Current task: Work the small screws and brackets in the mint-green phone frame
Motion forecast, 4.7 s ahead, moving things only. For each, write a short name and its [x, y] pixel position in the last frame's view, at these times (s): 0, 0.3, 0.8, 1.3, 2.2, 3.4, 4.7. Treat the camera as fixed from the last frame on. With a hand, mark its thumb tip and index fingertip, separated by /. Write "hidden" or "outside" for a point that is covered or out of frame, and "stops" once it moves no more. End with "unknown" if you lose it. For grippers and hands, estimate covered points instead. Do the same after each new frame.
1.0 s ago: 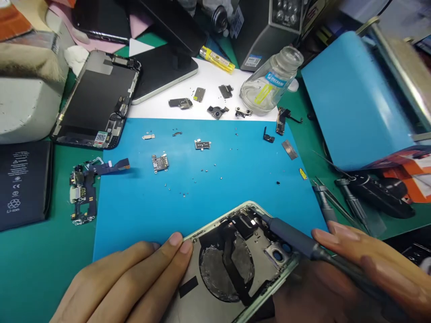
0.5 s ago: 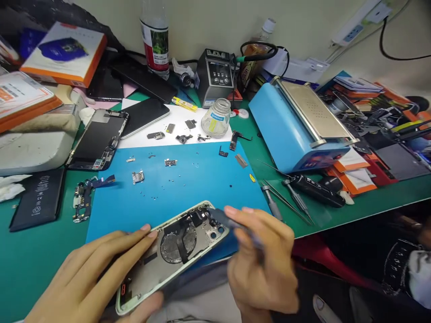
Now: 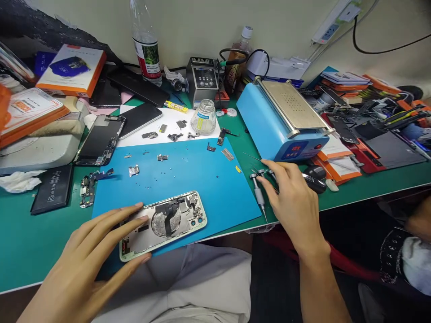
mint-green phone frame: [163, 225] [164, 223] [130, 218] [149, 194] [140, 187] [142, 185] [144, 187]
gray precision screwdriver: [273, 174] hidden hidden hidden [252, 187] stops
gray precision screwdriver: [259, 196] [256, 187] [250, 168] [245, 158] [190, 189] stops
left hand: [141, 252]/[144, 217] [144, 252]/[142, 212] [117, 235]/[74, 173] [141, 224]/[177, 213] [159, 224]/[169, 220] [155, 226]/[167, 220] [159, 232]/[171, 215]
right hand: [262, 174]/[262, 164] [254, 187]/[255, 178] [250, 163]/[249, 163] [246, 157]/[252, 136] [177, 186]/[194, 161] [170, 189]/[184, 161] [172, 187]/[183, 160]

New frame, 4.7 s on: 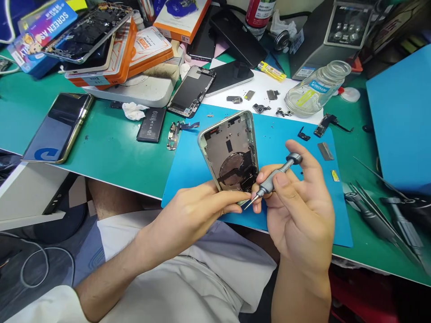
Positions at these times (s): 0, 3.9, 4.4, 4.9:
mint-green phone frame: [230, 156] [255, 138] [243, 139] [251, 137]
gray precision screwdriver: [273, 180] hidden hidden [260, 163]
left hand: [239, 209]/[248, 197] [208, 184]/[220, 140] [214, 182]/[227, 119] [227, 182]/[217, 118]

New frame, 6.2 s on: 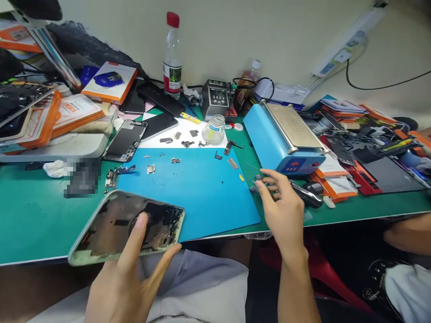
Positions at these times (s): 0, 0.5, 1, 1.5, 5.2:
mint-green phone frame: [128, 229] [135, 230] [186, 212] [176, 213] [176, 213]
gray precision screwdriver: [266, 187] [269, 201] [264, 195] [262, 196] [263, 175]
left hand: [163, 252]/[133, 209] [146, 246]/[154, 216] [211, 205]/[210, 197] [217, 173]/[218, 174] unknown
right hand: [260, 181]/[260, 170] [281, 180]/[272, 177] [264, 185]/[261, 187] [264, 186]/[261, 187] [264, 168]/[273, 159]

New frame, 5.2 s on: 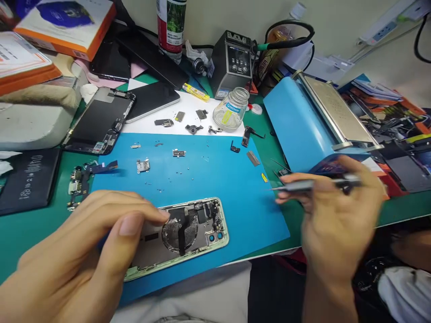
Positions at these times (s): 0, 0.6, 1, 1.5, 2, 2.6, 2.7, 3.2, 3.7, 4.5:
gray precision screwdriver: [315, 185] [274, 186] [219, 193] [218, 189] [216, 189] [214, 191] stops
right hand: [322, 176]/[333, 162] [271, 180]/[287, 149] [215, 188]/[238, 151] [215, 184]/[235, 148] [215, 181]/[230, 147] [211, 183]/[228, 149] [212, 182]/[229, 148] [211, 179]/[224, 147] stops

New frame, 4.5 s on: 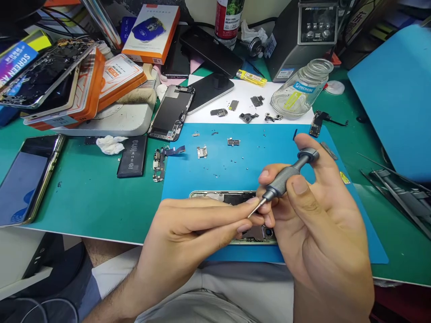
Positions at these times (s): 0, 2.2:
left hand: [249, 224]/[277, 205] [281, 234]/[276, 200]

